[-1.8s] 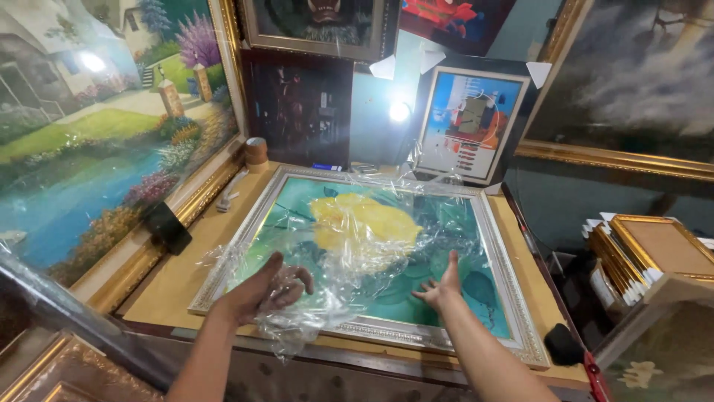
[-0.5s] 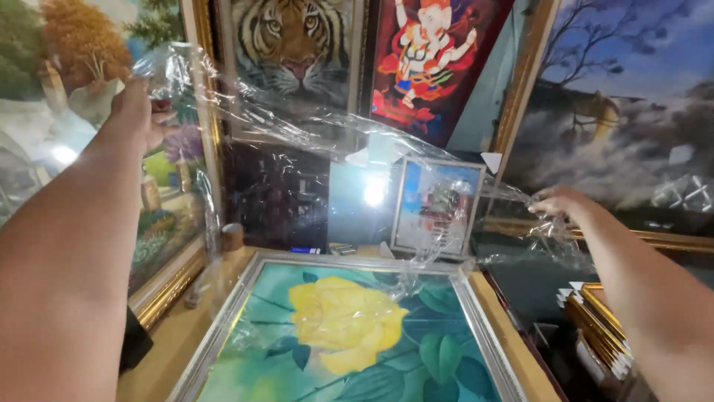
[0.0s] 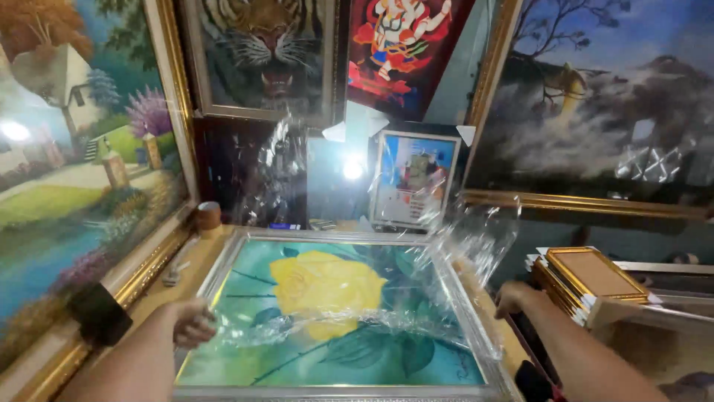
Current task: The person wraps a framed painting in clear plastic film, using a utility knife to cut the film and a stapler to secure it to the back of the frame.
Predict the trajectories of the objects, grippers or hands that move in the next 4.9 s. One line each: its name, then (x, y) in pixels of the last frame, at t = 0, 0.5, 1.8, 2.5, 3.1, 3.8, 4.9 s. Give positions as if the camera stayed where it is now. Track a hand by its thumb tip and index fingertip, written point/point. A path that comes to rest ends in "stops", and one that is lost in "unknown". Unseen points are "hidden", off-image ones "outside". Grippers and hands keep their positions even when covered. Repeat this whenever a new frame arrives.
clear plastic film sheet: (357, 290) (330, 267) (326, 316) (337, 322) (335, 327) (341, 320) (341, 320)
red utility knife: (559, 395) (559, 395) (559, 395) (559, 395) (559, 395) (559, 395) outside
small black cloth pad: (533, 381) (533, 381) (533, 381) (533, 381) (533, 381) outside outside
left hand: (202, 299)/(217, 317) (168, 171)/(200, 183) (130, 337)/(127, 353) (276, 369)/(260, 361) (364, 380)/(357, 349) outside outside
right hand: (491, 291)/(498, 285) (412, 367)/(412, 357) (478, 343)/(483, 349) (553, 328)/(554, 324) (548, 382)/(564, 373) outside outside

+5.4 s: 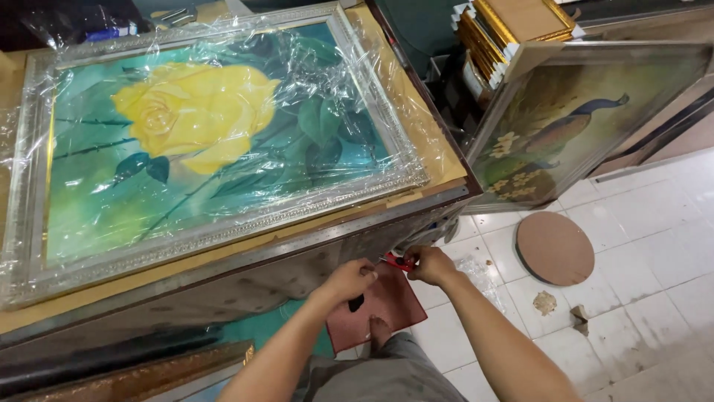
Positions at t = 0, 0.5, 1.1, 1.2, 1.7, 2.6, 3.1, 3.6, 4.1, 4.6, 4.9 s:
clear plastic film sheet: (212, 145) (212, 145) (212, 145) (212, 145) (212, 145) (196, 148) (203, 152) (202, 153) (202, 153) (220, 157) (226, 151)
silver-framed yellow rose painting: (210, 134) (210, 134) (210, 134) (210, 134) (210, 134) (210, 134) (216, 127) (221, 128) (228, 127) (226, 141) (226, 141)
red utility knife: (397, 262) (394, 291) (391, 319) (391, 319) (391, 319) (391, 319) (391, 319) (391, 319) (391, 319) hidden hidden
left hand: (373, 273)/(374, 267) (373, 272)/(371, 264) (373, 275)/(372, 266) (369, 275)/(369, 265) (255, 245)/(259, 234) (64, 271)/(69, 264) (97, 294)/(80, 280) (102, 304)/(76, 286) (66, 296)/(69, 291) (276, 169)/(271, 140) (323, 146)/(302, 123)
right hand: (411, 276)/(406, 259) (396, 278)/(396, 256) (385, 272)/(387, 255) (379, 269)/(381, 259) (264, 243)/(271, 235) (335, 182)/(332, 178) (336, 211)/(331, 200) (337, 211)/(331, 201) (337, 208)/(339, 213) (409, 116)/(417, 103) (412, 96)/(430, 96)

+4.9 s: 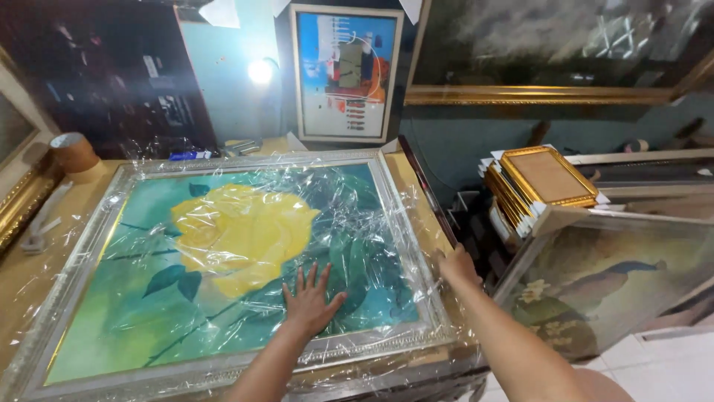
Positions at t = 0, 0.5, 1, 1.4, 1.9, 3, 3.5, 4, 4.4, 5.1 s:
clear plastic film sheet: (251, 274) (253, 265) (259, 257) (253, 256) (270, 233) (273, 242) (275, 245) (283, 234) (272, 233) (258, 242)
left hand: (345, 292)/(329, 264) (351, 301)/(322, 265) (322, 237)/(320, 222) (362, 183)/(364, 165) (342, 147)/(341, 147) (239, 172)/(222, 164) (160, 184)/(147, 184) (167, 166)/(154, 165) (114, 163)/(104, 168) (189, 156)/(190, 166)
right hand: (437, 249)/(455, 249) (475, 224)/(485, 216) (402, 181)/(400, 182) (400, 175)/(405, 176) (443, 166)/(446, 156) (434, 147)/(432, 147) (360, 96)/(360, 90) (288, 145)/(291, 146) (303, 139)/(307, 138) (247, 139)/(243, 136)

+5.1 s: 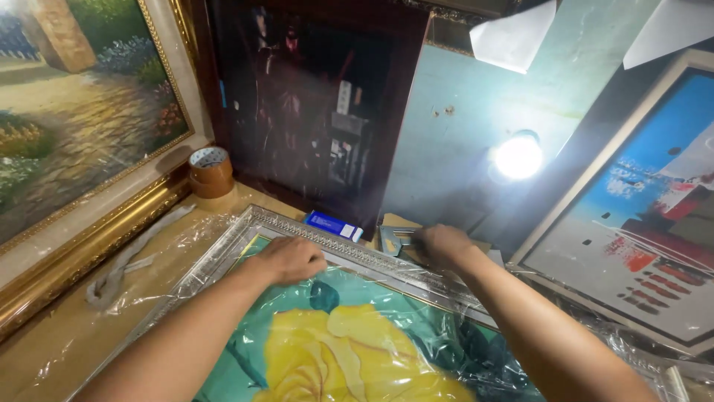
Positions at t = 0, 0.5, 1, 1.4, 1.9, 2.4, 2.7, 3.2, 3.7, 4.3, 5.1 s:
metal staple gun: (399, 240) (427, 206) outside outside (293, 372) (300, 361) (312, 360) (316, 352) (332, 349) (352, 359) (349, 348)
blue staple box: (332, 227) (332, 227) (332, 227) (332, 227) (332, 227) (332, 227) (328, 226) (397, 244) (402, 232) (405, 227) (406, 227)
left hand: (322, 258)/(318, 267) (388, 238)/(353, 212) outside outside outside (303, 388)/(297, 372) (315, 386)/(308, 370) (323, 380)/(316, 373) (346, 377)/(335, 366) (362, 385)/(355, 369) (363, 366)/(355, 353)
right hand: (417, 252)/(412, 241) (447, 214)/(442, 202) outside/(483, 401) outside (388, 275)/(392, 286) (346, 237)/(357, 247) (355, 235)/(363, 248) (429, 245)/(437, 258) (415, 251)/(413, 226) (437, 247)/(430, 240) (427, 245)/(428, 244)

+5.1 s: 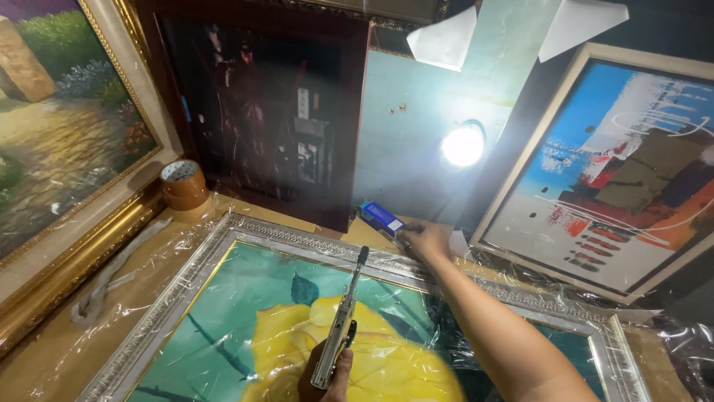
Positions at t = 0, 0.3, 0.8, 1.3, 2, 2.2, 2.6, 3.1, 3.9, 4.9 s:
left hand: (349, 348)/(342, 338) (341, 347)/(334, 338) (343, 350)/(335, 339) (344, 348)/(336, 339) (346, 349)/(335, 341) (346, 349)/(336, 341) (322, 352)/(334, 345) (323, 354)/(334, 346) (323, 354)/(336, 343) (346, 353)/(337, 343)

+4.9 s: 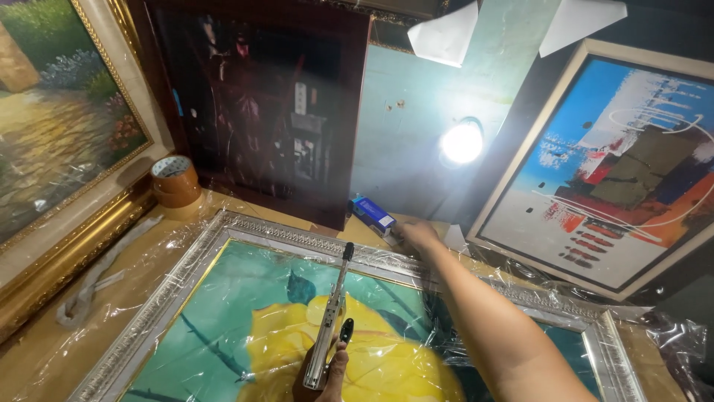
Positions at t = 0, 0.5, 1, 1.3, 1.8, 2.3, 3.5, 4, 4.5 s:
right hand: (391, 234)/(393, 234) (392, 227)/(395, 235) (391, 230)/(392, 232) (389, 226)/(391, 237) (388, 231)/(389, 236) (387, 218)/(392, 238) (395, 235)/(395, 233) (404, 237)/(404, 240) (369, 232)/(381, 220)

